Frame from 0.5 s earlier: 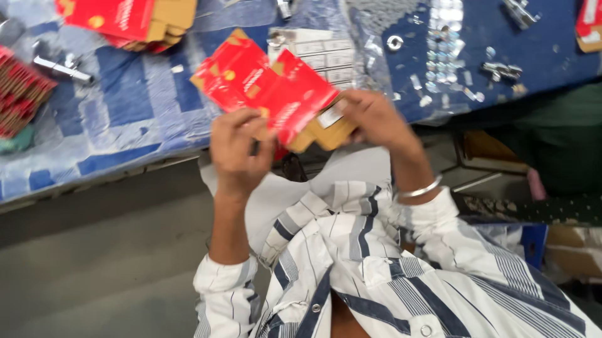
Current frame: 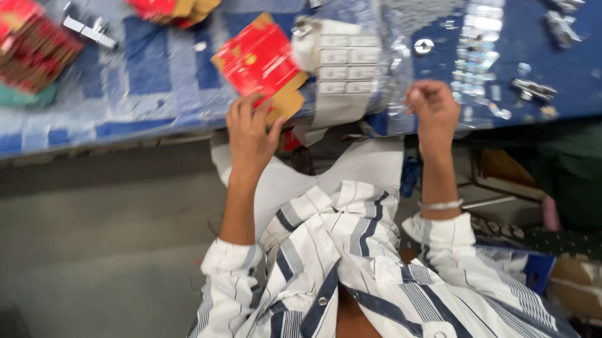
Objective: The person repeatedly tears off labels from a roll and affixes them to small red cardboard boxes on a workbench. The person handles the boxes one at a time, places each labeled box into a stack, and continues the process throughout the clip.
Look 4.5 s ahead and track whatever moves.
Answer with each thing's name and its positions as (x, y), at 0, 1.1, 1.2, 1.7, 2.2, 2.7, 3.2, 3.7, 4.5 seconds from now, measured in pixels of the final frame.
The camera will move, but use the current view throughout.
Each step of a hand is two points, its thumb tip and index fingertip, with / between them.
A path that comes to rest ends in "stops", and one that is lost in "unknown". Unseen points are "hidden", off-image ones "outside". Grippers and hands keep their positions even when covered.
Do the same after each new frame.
flat red cardboard box: (261, 66) (274, 68) (273, 56) (260, 59) (260, 59) (260, 59) (260, 59) (276, 65) (275, 68)
roll of white barcode labels: (344, 58) (344, 58) (344, 58) (368, 55) (375, 39) (369, 46) (347, 64) stops
small white barcode label: (359, 87) (359, 87) (359, 87) (372, 81) (379, 55) (357, 120) (339, 122) (291, 118) (266, 110)
left hand: (281, 118)/(271, 102) (269, 97)/(269, 77) (300, 99)/(295, 72) (357, 87)/(363, 61) (359, 70)/(360, 65) (340, 106)/(360, 47) (307, 94)/(305, 62) (272, 112)/(263, 89) (264, 104)/(265, 97)
right hand: (417, 90)/(418, 85) (378, 103)/(385, 93) (379, 101)/(392, 85) (372, 90)/(390, 66) (376, 68)/(380, 62) (355, 137)/(358, 135) (348, 124)/(353, 117) (305, 115)/(311, 108) (283, 99)/(282, 85)

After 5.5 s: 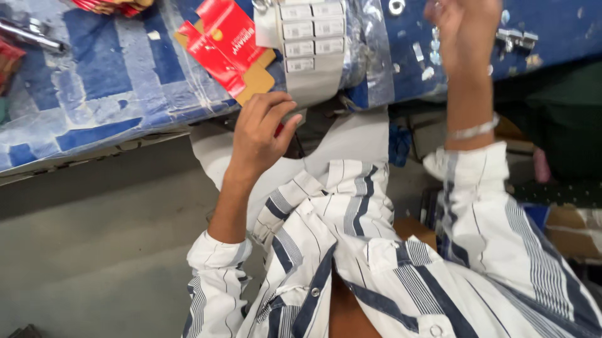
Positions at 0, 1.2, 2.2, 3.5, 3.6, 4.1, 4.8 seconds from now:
flat red cardboard box: (226, 49) (226, 49) (226, 49) (238, 37) (237, 40) (226, 45) (209, 47)
roll of white barcode labels: (312, 33) (317, 6) outside (326, 18) stops
small white barcode label: (300, 65) (300, 65) (311, 2) (316, 110) (311, 100) (283, 98) (240, 88)
left hand: (297, 119)/(290, 107) (307, 46)/outside (311, 13)/(309, 3) (263, 64)/(253, 29) (256, 81)/(240, 50) (238, 77)/(233, 70) (226, 75)/(227, 70)
right hand: (452, 1)/(438, 13) (324, 35)/(325, 6) (321, 12)/(320, 8) (326, 115)/(334, 108) (322, 104)/(329, 97) (301, 97)/(307, 91) (256, 77)/(264, 65)

